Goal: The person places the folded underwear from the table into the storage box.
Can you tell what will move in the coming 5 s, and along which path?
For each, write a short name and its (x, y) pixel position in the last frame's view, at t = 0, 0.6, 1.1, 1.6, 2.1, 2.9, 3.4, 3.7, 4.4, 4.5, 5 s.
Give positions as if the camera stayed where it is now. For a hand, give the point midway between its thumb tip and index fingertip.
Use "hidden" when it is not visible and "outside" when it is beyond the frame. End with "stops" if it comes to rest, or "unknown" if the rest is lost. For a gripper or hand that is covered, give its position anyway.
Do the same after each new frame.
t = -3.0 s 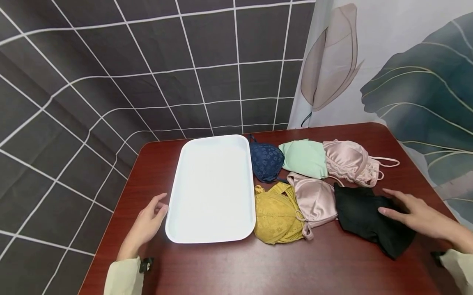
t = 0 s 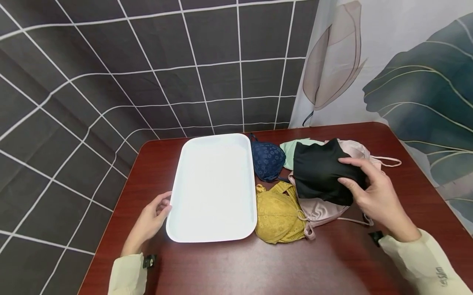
black folded bra: (328, 172) (279, 177) (238, 190) (213, 210) (216, 218) (221, 215) stops
pink satin bra: (319, 211) (319, 211) (319, 211) (319, 211) (319, 211) (319, 211) (319, 211) (319, 211) (321, 201) stops
right hand: (345, 172) (295, 178) (252, 189) (221, 206) (220, 217) (234, 207) (275, 187) (325, 179) (337, 193) (336, 192) (331, 193)

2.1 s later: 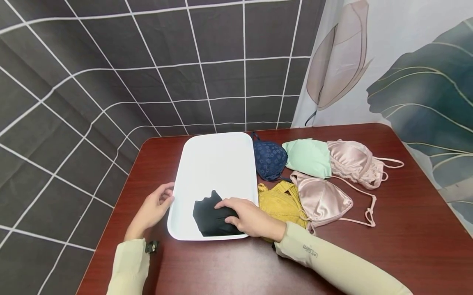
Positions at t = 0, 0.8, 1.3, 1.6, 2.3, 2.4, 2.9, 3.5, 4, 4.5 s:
black folded bra: (218, 216) (223, 214) (230, 214) stops
pink satin bra: (322, 199) (322, 199) (322, 199) (322, 199) (322, 201) (322, 201) (321, 201) (322, 202) (324, 198) (339, 181)
left hand: (175, 192) (177, 184) stops
right hand: (223, 216) (236, 206) (278, 187) (328, 179) (340, 193) (338, 193) (334, 194) (330, 196) (335, 193) (354, 182)

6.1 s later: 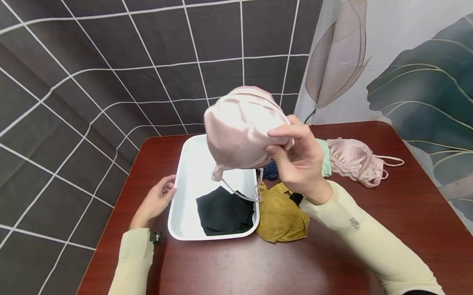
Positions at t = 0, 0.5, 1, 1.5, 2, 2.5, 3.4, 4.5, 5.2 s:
pink satin bra: (245, 129) (205, 161) (218, 187) (221, 207) (224, 207) (226, 218) stops
right hand: (273, 140) (222, 176) (230, 192) (232, 206) (240, 198) (263, 185) (310, 196) (291, 203) (290, 207)

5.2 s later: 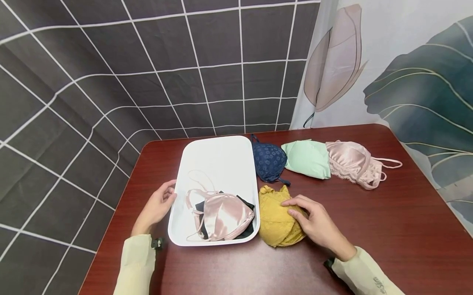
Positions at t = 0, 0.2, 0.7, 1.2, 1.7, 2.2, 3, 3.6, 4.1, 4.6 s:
mustard yellow bra: (282, 217) (287, 203) (280, 185) (229, 197) (217, 213) stops
right hand: (289, 209) (297, 203) (298, 189) (242, 200) (222, 210) (231, 211) (266, 190) (316, 174) (346, 156) (363, 151)

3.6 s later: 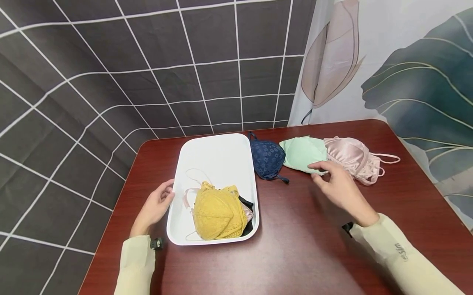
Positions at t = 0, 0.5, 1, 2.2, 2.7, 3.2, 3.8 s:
pink lace-trimmed bra: (352, 158) (352, 158) (352, 158) (348, 155) (352, 146) (354, 133) (334, 107)
right hand: (315, 171) (345, 152) (362, 148) (358, 147) (369, 138) (374, 125) (361, 101)

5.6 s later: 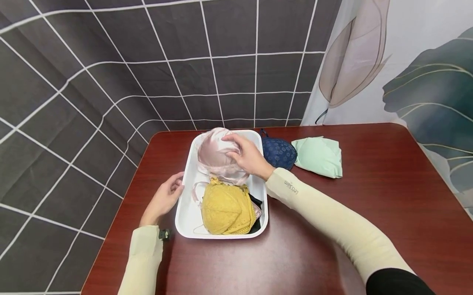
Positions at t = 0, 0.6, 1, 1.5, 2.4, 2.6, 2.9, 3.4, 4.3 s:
pink lace-trimmed bra: (221, 154) (227, 170) (228, 169) stops
mint green bra: (319, 157) (319, 157) (319, 157) (319, 157) (319, 157) (318, 156) (318, 156) (316, 156) (315, 130)
right hand: (226, 146) (234, 162) (238, 159) (258, 145) (334, 141) (338, 146) (333, 147) (326, 149) (329, 126)

